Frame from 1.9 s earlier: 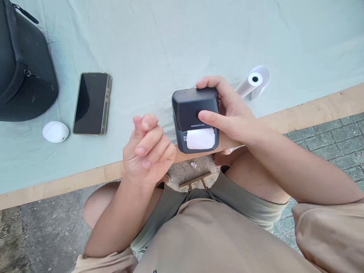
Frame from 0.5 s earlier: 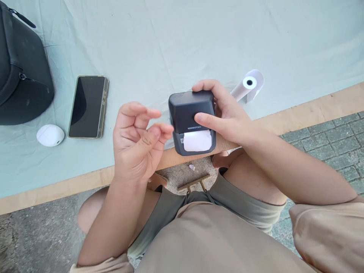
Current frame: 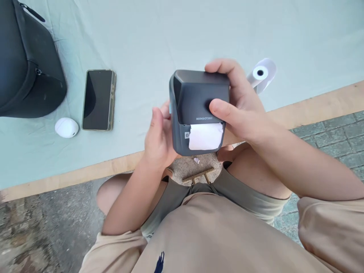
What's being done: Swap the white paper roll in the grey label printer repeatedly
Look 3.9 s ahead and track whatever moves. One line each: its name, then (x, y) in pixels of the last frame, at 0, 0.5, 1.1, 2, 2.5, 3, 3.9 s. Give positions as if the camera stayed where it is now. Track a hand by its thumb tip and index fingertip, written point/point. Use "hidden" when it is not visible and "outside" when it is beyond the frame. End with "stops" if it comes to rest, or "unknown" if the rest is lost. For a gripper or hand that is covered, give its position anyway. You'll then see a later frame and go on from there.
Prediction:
grey label printer: (199, 112) (188, 115) (188, 118) (190, 114) (194, 117) (185, 113) (186, 113)
white paper roll with wide black ribbed core: hidden hidden hidden (192, 113) (195, 116) (234, 100) (233, 92)
left hand: (148, 97)/(186, 95) (155, 102)/(185, 108) (151, 103)/(188, 101) (171, 104)/(189, 95) (183, 110)/(188, 106) (164, 103)/(189, 103) (162, 101)/(188, 103)
right hand: (208, 105)/(202, 71) (198, 122)/(184, 86) (200, 129)/(184, 84) (217, 74)/(218, 82) (204, 116)/(191, 101) (234, 99)/(211, 83) (226, 103)/(228, 87)

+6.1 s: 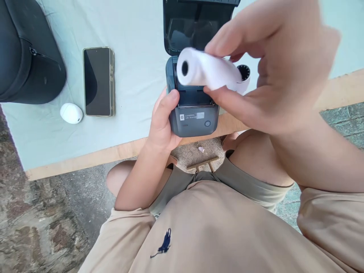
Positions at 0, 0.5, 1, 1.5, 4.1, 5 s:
grey label printer: (192, 95) (191, 96) (189, 92) (197, 97) (200, 97) (192, 98)
white paper roll with narrow core: (206, 70) (199, 89) (189, 95) (199, 100) (201, 94) (293, 34)
left hand: (174, 85)/(191, 80) (176, 85)/(186, 83) (186, 98)/(184, 83) (197, 109)/(187, 80) (182, 87)/(193, 81) (159, 84)/(189, 69)
right hand: (215, 80)/(204, 69) (211, 84)/(207, 89) (204, 110)/(200, 103) (237, 47)/(220, 12) (213, 89)/(205, 73) (285, 23)/(273, 21)

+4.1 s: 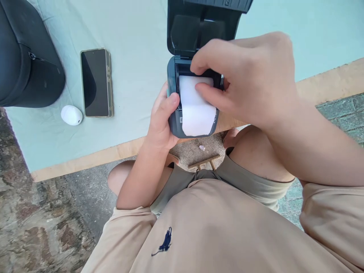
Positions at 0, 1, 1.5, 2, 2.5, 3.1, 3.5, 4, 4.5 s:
grey label printer: (194, 93) (187, 95) (189, 93) (189, 94) (188, 95) (188, 94) (190, 94) (189, 97) (185, 92)
white paper roll with wide black ribbed core: (233, 76) (233, 76) (233, 76) (233, 76) (233, 78) (244, 56) (221, 68) (196, 81) (185, 92)
white paper roll with narrow core: (196, 91) (288, 25) (272, 39) (272, 25) stops
left hand: (175, 83)/(187, 78) (152, 82)/(182, 66) (153, 79)/(186, 68) (158, 85)/(183, 84) (147, 82)/(185, 70) (149, 81)/(189, 77) (162, 87)/(184, 80) (171, 91)/(182, 79) (163, 92)/(176, 81)
right hand: (208, 85)/(199, 69) (279, 15)/(267, 13) (263, 61)/(270, 29) (270, 50)/outside (223, 89)/(222, 71) (231, 61)/(235, 25) unknown

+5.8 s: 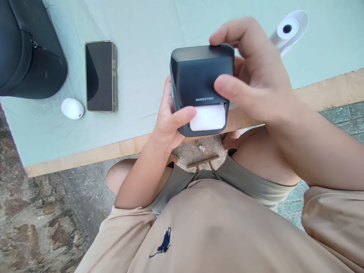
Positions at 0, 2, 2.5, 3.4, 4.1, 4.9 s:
white paper roll with wide black ribbed core: hidden (206, 84) (213, 89) (241, 76) (241, 71) (241, 71)
white paper roll with narrow core: (284, 35) (284, 35) (284, 35) (284, 35) (278, 39) (272, 36)
left hand: (198, 103)/(185, 74) (175, 74)/(203, 74) (189, 79)/(201, 73) (170, 65)/(205, 74) (162, 70)/(201, 75) (162, 70)/(198, 74)

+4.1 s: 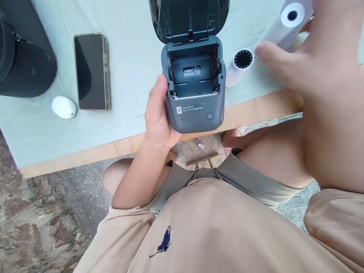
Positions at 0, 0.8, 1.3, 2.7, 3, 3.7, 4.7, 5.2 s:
grey label printer: (193, 83) (194, 83) (200, 85) (193, 82) (200, 86) stops
white paper roll with narrow core: (283, 27) (275, 25) hidden (195, 87) (203, 92) hidden hidden hidden
left hand: (154, 63)/(198, 68) (155, 63)/(194, 67) (187, 76)/(193, 67) (192, 91)/(183, 71) (198, 107)/(184, 71) (196, 104)/(182, 66) (161, 63)/(198, 64) (165, 70)/(193, 71)
right hand: (269, 46)/outside (269, 47)/(277, 18) unknown

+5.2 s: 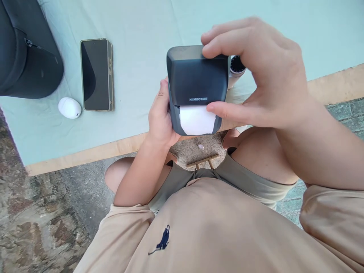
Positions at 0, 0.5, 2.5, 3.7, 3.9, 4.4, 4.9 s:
white paper roll with wide black ribbed core: (236, 68) (236, 68) (236, 68) (222, 69) (209, 72) (193, 92) (200, 93)
left hand: (165, 74)/(191, 75) (177, 85)/(192, 75) (171, 78)/(195, 71) (181, 87)/(191, 73) (182, 82)/(192, 75) (182, 90)/(186, 76) (195, 107)/(189, 76)

